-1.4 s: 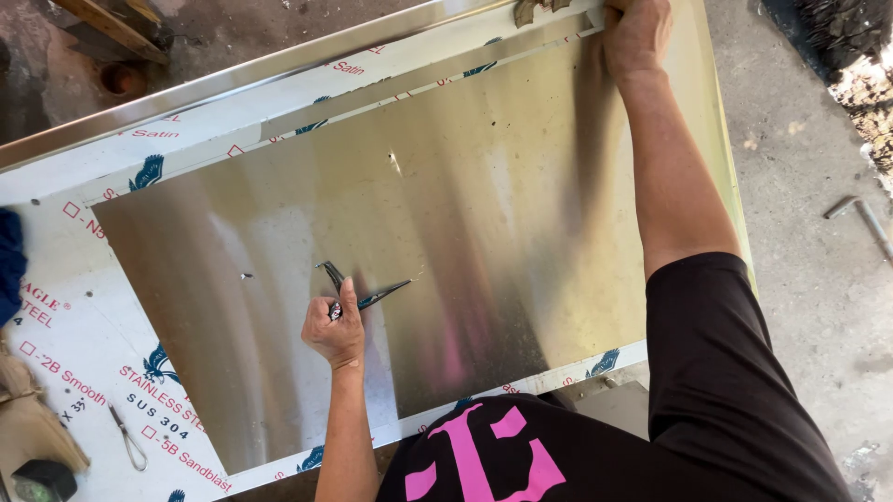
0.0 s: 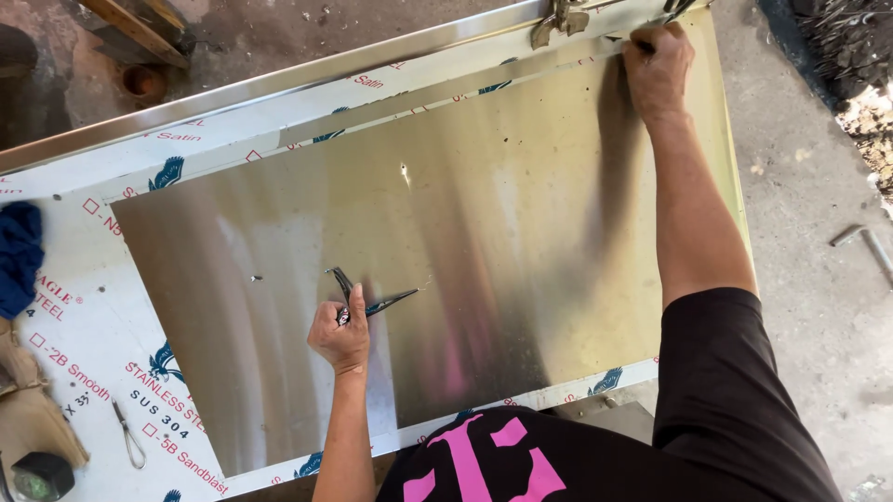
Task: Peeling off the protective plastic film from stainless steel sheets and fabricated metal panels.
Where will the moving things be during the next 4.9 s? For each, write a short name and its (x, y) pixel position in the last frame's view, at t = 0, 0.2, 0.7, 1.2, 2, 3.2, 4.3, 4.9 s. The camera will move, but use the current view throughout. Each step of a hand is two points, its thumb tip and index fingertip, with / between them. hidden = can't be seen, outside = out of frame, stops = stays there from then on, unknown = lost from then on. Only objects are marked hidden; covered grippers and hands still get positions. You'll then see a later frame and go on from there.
metal divider compass: (366, 304) (365, 306) (366, 305) (375, 323) (222, 396) hidden hidden hidden
left hand: (360, 287)/(345, 316) (357, 288)/(341, 315) (360, 287)/(344, 316) (346, 298)/(359, 316) (216, 396)/(218, 365) (302, 407)/(308, 435) (364, 405)/(363, 419) (359, 405)/(361, 421)
right hand: (636, 44)/(640, 40) (610, 48)/(615, 29) (624, 53)/(625, 49) (402, 325)/(403, 320) (208, 403)/(209, 349) (612, 392)/(617, 382) (711, 350)/(705, 354) (701, 359)/(707, 362)

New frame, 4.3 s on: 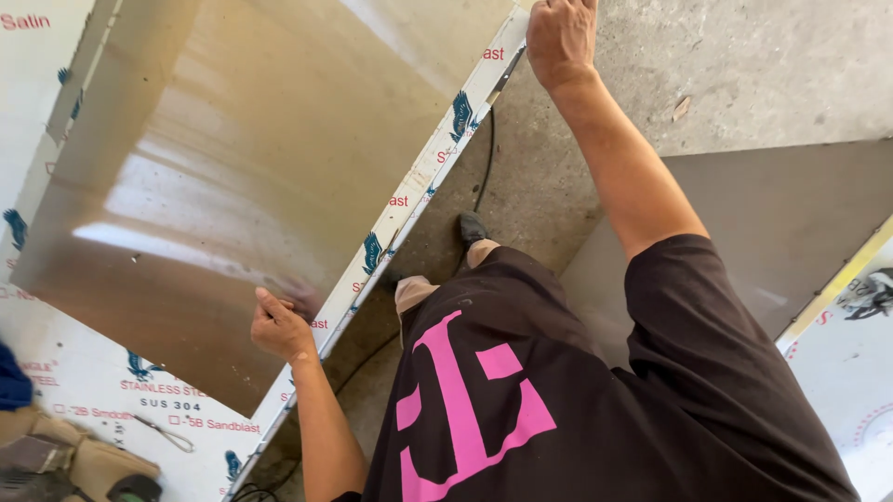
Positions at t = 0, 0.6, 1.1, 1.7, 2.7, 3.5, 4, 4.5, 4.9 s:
short strip of printed protective film: (462, 114) (462, 114) (462, 114) (462, 114) (462, 114) (456, 114) (458, 116) (478, 85) (483, 80)
right hand: (537, 8)/(540, 19) (529, 24)/(539, 23) (525, 21)/(535, 24) (518, 22)/(528, 21) (517, 30)/(521, 37) (506, 47)/(515, 49) (488, 110)/(492, 112) (501, 55)/(505, 64) (497, 39)/(502, 35)

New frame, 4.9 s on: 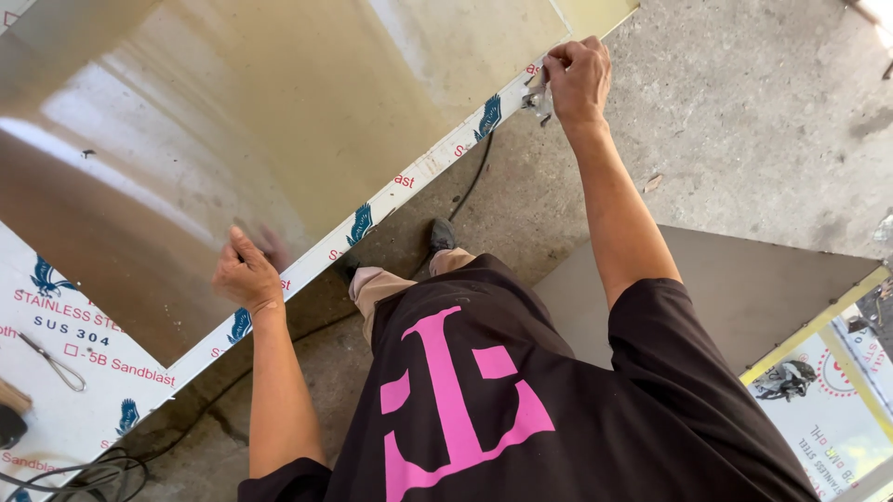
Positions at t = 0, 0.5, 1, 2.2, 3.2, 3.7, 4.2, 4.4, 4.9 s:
metal divider compass: hidden hidden hidden (468, 204) (426, 229) (372, 282) (288, 351) (284, 369) (281, 374)
short strip of printed protective film: (525, 92) (524, 101) (508, 109) (484, 132) (434, 181) (378, 281) hidden hidden hidden
left hand: (234, 227)/(253, 252) (236, 230)/(253, 254) (236, 229)/(254, 252) (482, 169)/(475, 195) (438, 215)/(435, 228) (356, 253)/(384, 261) (264, 309)/(285, 326) (259, 332)/(277, 339) (265, 336)/(280, 349)
right hand: (546, 60)/(552, 58) (543, 71)/(540, 77) (510, 95)/(516, 91) (505, 116)/(506, 134) (447, 169)/(449, 198) (374, 301)/(390, 302) (386, 234)/(400, 209) (403, 200)/(417, 175) (407, 182)/(415, 182)

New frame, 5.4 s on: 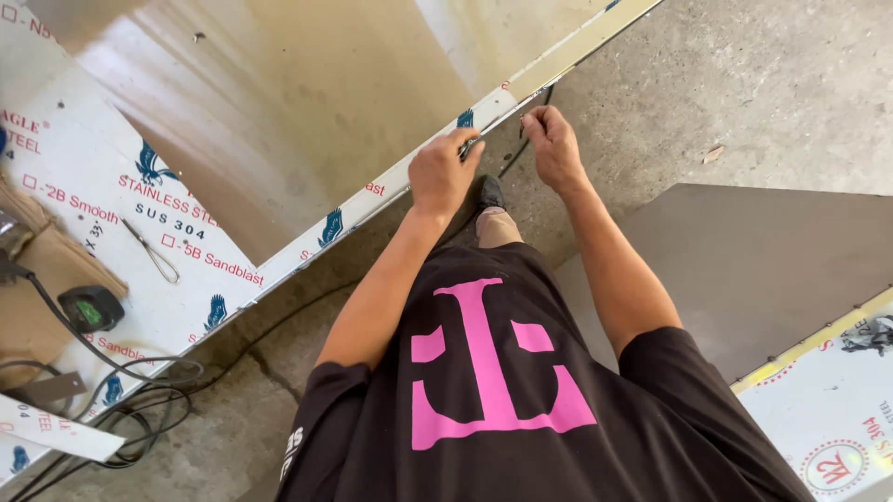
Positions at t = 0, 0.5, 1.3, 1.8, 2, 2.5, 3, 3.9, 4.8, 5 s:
metal divider compass: (466, 146) (455, 182) (336, 233) (336, 229) (334, 226) (341, 226) stops
left hand: (479, 141)/(469, 134) (454, 137)/(459, 156) (352, 206)/(352, 233) (351, 204)/(353, 229) (350, 201)/(351, 226) (337, 187)/(338, 213) stops
right hand: (527, 116)/(531, 117) (489, 171)/(486, 154) (496, 118)/(497, 91) (497, 122)/(499, 95) (497, 120)/(499, 88) (496, 120)/(498, 97) (491, 125)/(493, 98) (487, 127)/(496, 96) (495, 121)/(513, 92) (495, 124)/(497, 93)

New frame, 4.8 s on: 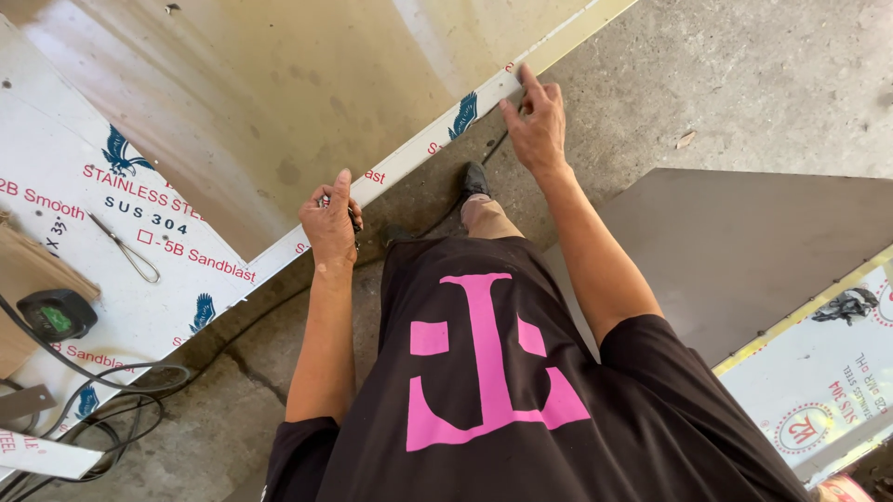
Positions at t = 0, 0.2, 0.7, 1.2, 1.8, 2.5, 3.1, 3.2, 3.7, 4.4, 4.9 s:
metal divider compass: (349, 216) (348, 217) (333, 199) (312, 300) (292, 304) (428, 191) (454, 157) (458, 151) (477, 125) (470, 127) (466, 140)
left hand: (343, 174)/(343, 201) (342, 173)/(343, 200) (341, 177)/(348, 197) (322, 275)/(328, 276) (305, 279)/(313, 283) (450, 179)/(439, 179) (484, 127)/(476, 113) (483, 126)/(474, 114) (486, 119)/(481, 113) (481, 116)/(476, 113) (479, 126)/(471, 129)
right hand: (502, 106)/(520, 75) (500, 109)/(503, 77) (493, 105)/(494, 89) (394, 205)/(395, 199) (432, 207)/(437, 204) (497, 115)/(491, 117) (501, 117)/(500, 111) (502, 118)/(497, 111) (497, 114)/(498, 105) (490, 115)/(494, 105) (507, 118)/(515, 110)

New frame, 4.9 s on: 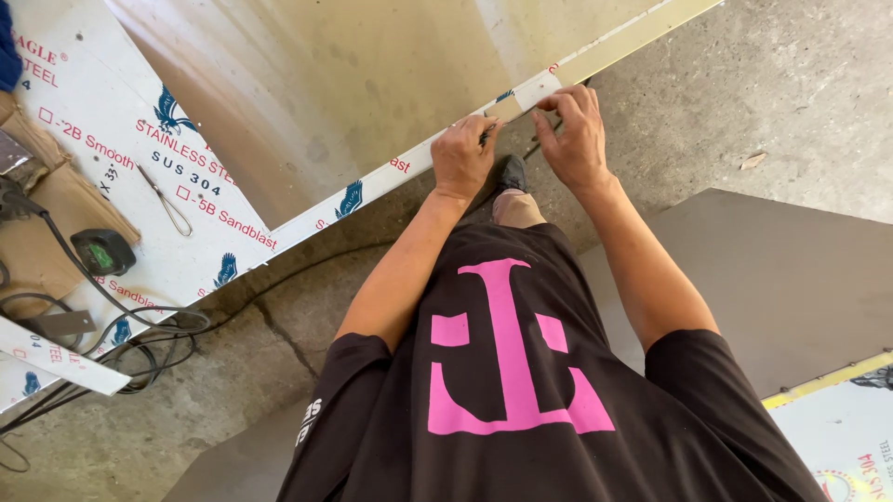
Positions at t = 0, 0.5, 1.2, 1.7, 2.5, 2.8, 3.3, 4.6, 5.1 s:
metal divider compass: (484, 137) (441, 193) (354, 224) (316, 270) (256, 341) (226, 364) (259, 327) (430, 201) (482, 164)
long strip of printed protective film: (416, 159) (446, 156) (389, 217) (329, 285) (292, 330) (285, 352) (303, 322) hidden hidden
left hand: (499, 124)/(490, 126) (459, 177)/(449, 177) (372, 210)/(378, 221) (294, 285)/(309, 296) (263, 323)/(277, 322) (235, 343)/(245, 335) (262, 312)/(270, 304) (451, 184)/(453, 210) (496, 138)/(501, 150)
right hand: (530, 119)/(539, 112) (460, 166)/(453, 143) (395, 235)/(382, 219) (324, 259)/(298, 244) (266, 372)/(243, 372) (270, 349)/(246, 343) (260, 332)/(229, 305) (510, 112)/(511, 119) (516, 116)/(515, 120)

